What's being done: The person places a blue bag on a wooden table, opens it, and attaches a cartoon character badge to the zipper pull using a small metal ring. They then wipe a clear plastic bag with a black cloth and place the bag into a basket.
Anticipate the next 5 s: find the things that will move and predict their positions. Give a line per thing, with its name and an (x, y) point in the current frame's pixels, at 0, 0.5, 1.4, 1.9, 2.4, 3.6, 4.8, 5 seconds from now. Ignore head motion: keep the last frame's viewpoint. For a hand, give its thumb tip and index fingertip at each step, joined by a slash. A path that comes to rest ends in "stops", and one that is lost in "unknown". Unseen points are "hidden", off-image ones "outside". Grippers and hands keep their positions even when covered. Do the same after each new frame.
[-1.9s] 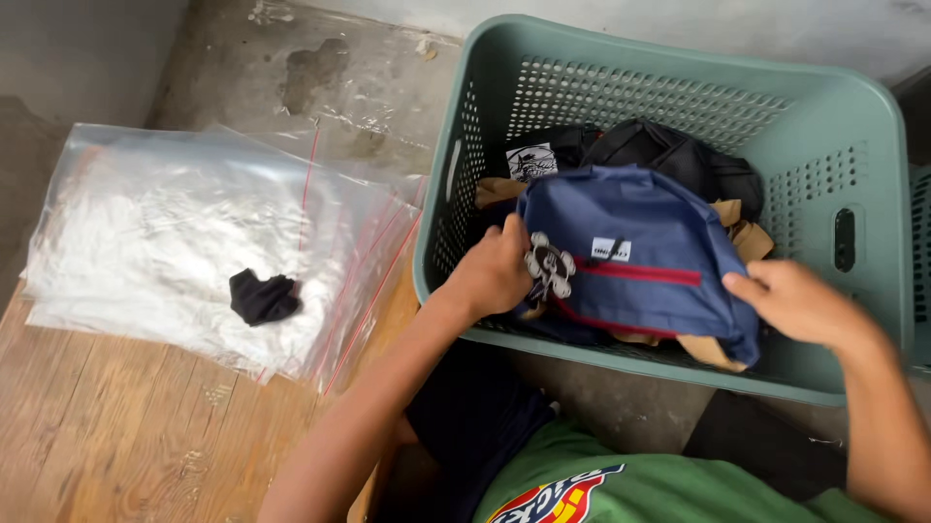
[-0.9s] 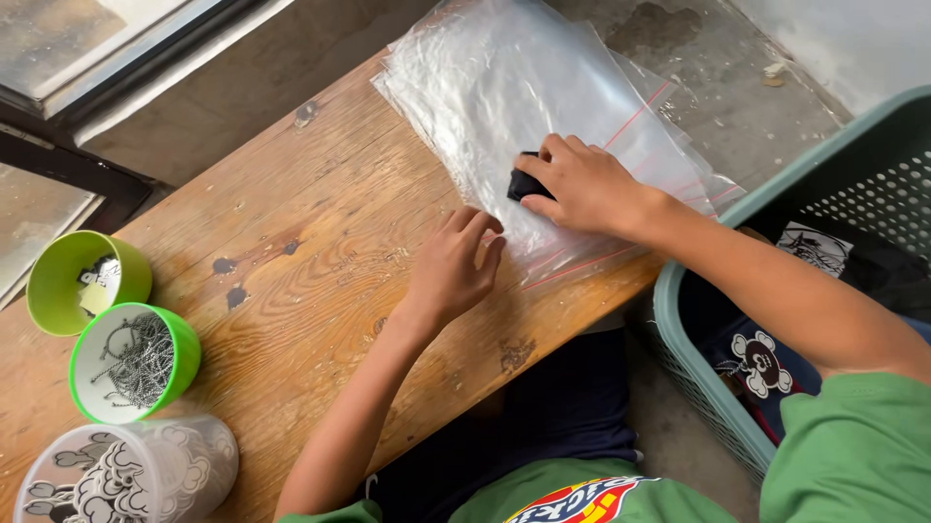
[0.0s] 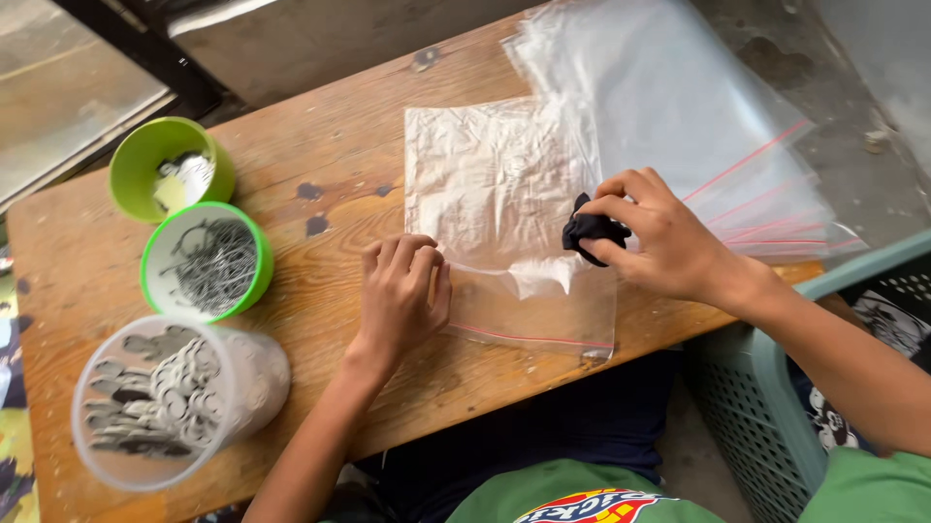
black cloth: (592, 232) (482, 277) (490, 277) (460, 272) (392, 300) (372, 232) (363, 185) (399, 245)
clear plastic zip bag: (509, 225) (441, 223) (472, 222) (452, 215) (449, 224) stops
left hand: (444, 264)/(439, 266) (422, 314)/(419, 287) (422, 278)/(416, 257) (383, 280)/(381, 250) (361, 289)/(357, 241) (429, 330)/(340, 242) (427, 337)/(348, 238) (427, 341)/(358, 240)
right hand: (587, 240)/(585, 215) (488, 291)/(471, 253) (634, 234)/(664, 199) (453, 287)/(441, 271) (396, 329)/(382, 319) (365, 231)/(358, 225) (366, 196)/(361, 180) (409, 249)/(399, 236)

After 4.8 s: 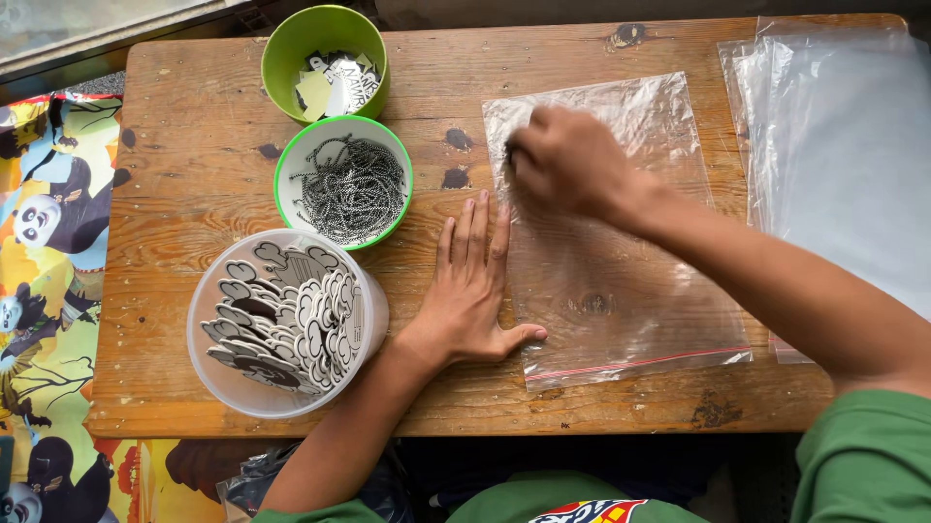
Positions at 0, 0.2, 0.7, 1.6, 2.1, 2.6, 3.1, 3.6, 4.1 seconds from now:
black cloth: (515, 153) (530, 228) (542, 204) (677, 112) (613, 153) (578, 265) (594, 298) (608, 315) (675, 323)
left hand: (549, 339)/(506, 210) (547, 343)/(514, 215) (549, 339)/(516, 217) (547, 338)/(525, 226) stops
right hand: (520, 166)/(520, 147) (546, 238)/(539, 221) (545, 216)/(546, 204) (670, 118)/(684, 118) (614, 163)/(617, 151) (592, 276)/(587, 259) (605, 307)/(602, 292) (624, 326)/(619, 307) (681, 341)/(685, 322)

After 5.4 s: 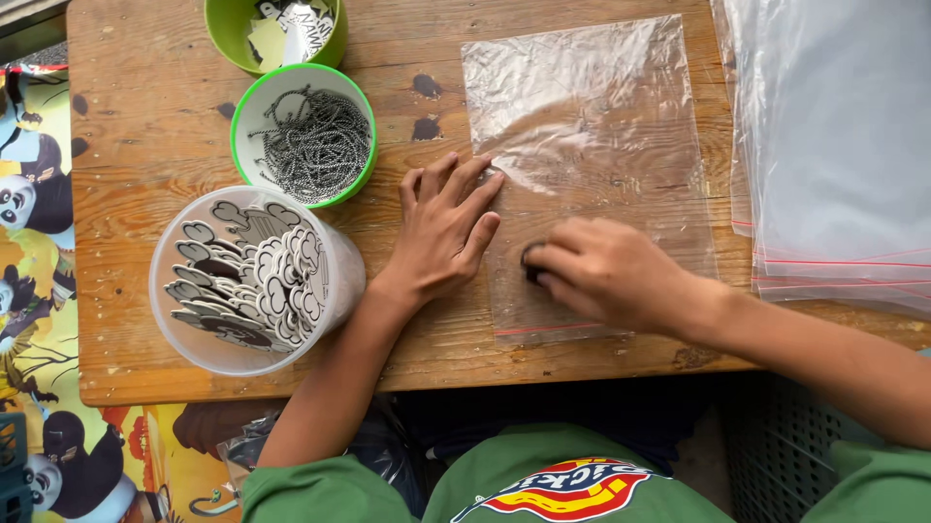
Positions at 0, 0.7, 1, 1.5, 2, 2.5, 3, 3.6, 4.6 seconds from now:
black cloth: (534, 263) (524, 280) (520, 288) (468, 115) (495, 203) (494, 164) (607, 44) (604, 97) (684, 169)
left hand: (499, 221)/(502, 181) (484, 209)/(503, 179) (489, 241)/(508, 175) (515, 274)/(469, 152) (507, 278)/(472, 151) (509, 275)/(476, 151) (514, 274)/(502, 167) stops
right hand: (541, 280)/(537, 262) (507, 280)/(489, 266) (534, 293)/(516, 279) (475, 112)/(469, 103) (501, 201)/(493, 182) (503, 162)/(502, 142) (610, 61)/(614, 41) (615, 114)/(618, 103) (686, 192)/(688, 176)

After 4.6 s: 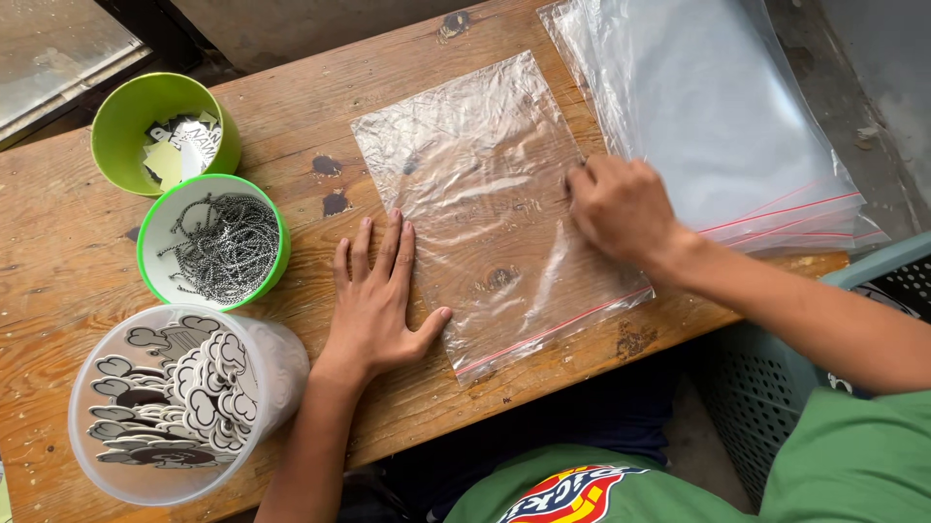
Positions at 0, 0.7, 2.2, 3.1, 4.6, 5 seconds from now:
black cloth: (572, 182) (633, 275) hidden (607, 167) (576, 184) (460, 245)
clear plastic zip bag: (498, 215) (494, 213) (493, 220) (548, 248) (488, 230) (483, 229)
left hand: (450, 316)/(409, 223) (451, 316)/(410, 224) (405, 274)/(409, 231) (452, 259)/(450, 267) (412, 254)/(391, 211) (390, 260)/(394, 219)
right hand: (580, 201)/(577, 186) (625, 288)/(628, 273) (445, 366)/(428, 360) (594, 182)/(591, 162) (600, 123)/(586, 150) (482, 271)/(453, 253)

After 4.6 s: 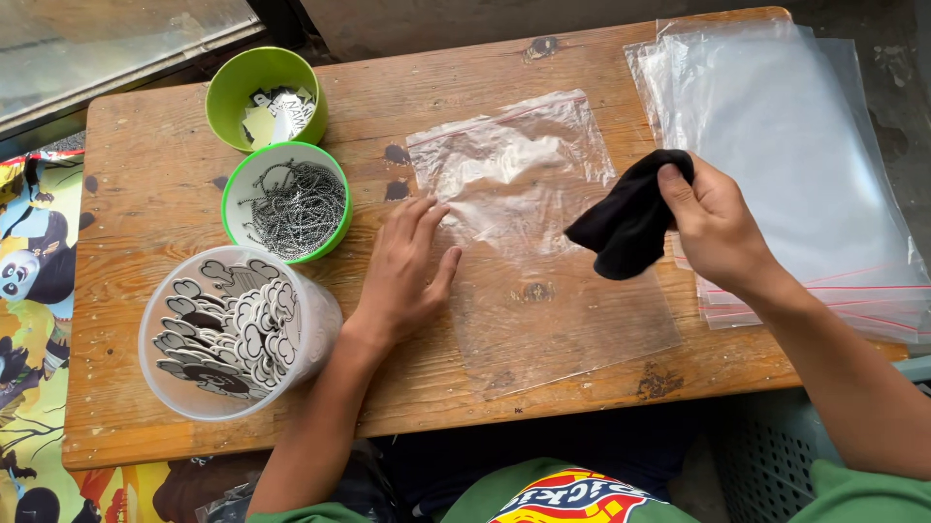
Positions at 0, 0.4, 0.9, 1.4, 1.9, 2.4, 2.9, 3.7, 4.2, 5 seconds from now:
black cloth: (630, 218) (507, 252) (458, 307) (501, 323) (438, 205) (462, 239) (488, 138) (510, 225) (510, 282) (636, 237)
left hand: (459, 251)/(449, 208) (437, 253)/(449, 216) (431, 258)/(447, 217) (445, 294)/(451, 210) (466, 326)/(426, 213) (464, 328)/(433, 214) (470, 325)/(466, 220) (466, 330)/(475, 230) stops
right hand: (666, 164)/(648, 187) (522, 281)/(498, 258) (473, 356)/(441, 309) (509, 323)/(488, 308) (438, 195)/(424, 189) (467, 252)/(451, 227) (503, 158)/(496, 143) (533, 232)/(522, 223) (521, 296)/(515, 286) (632, 266)/(629, 255)

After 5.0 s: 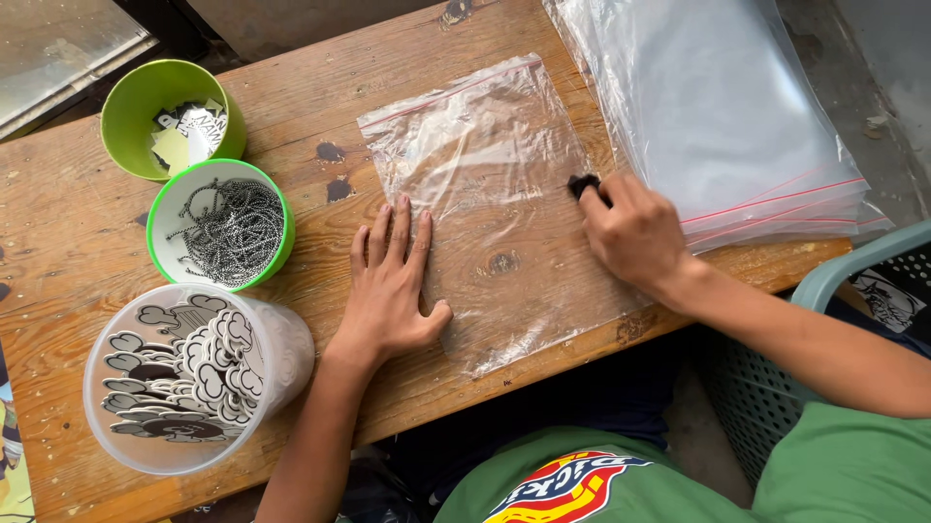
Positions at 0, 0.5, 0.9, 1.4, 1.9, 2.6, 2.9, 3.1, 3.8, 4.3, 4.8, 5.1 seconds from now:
black cloth: (585, 187) (620, 248) (514, 260) (440, 268) (428, 276) (364, 167) (427, 376) (446, 335) (401, 164) (486, 152) (519, 261) (572, 269)
clear plastic zip bag: (498, 215) (492, 213) (498, 217) (490, 214) (490, 214) (479, 210) (481, 208) (481, 209) (498, 217) (507, 216) stops
left hand: (438, 313)/(427, 214) (441, 313)/(427, 214) (438, 313)/(424, 215) (429, 271)/(422, 216) (422, 291)/(403, 201) (435, 283)/(358, 192) (412, 251)/(374, 194) (440, 282)/(385, 193) (456, 320)/(437, 216) (466, 320)/(462, 227) stops
right hand: (587, 217)/(582, 206) (620, 272)/(616, 262) (530, 282)/(519, 268) (458, 288)/(446, 278) (448, 283)/(436, 279) (379, 176)/(388, 166) (454, 371)/(444, 367) (471, 330)/(461, 323) (427, 158)/(425, 151) (514, 160)/(516, 157) (549, 263)/(541, 252) (594, 291)/(584, 277)

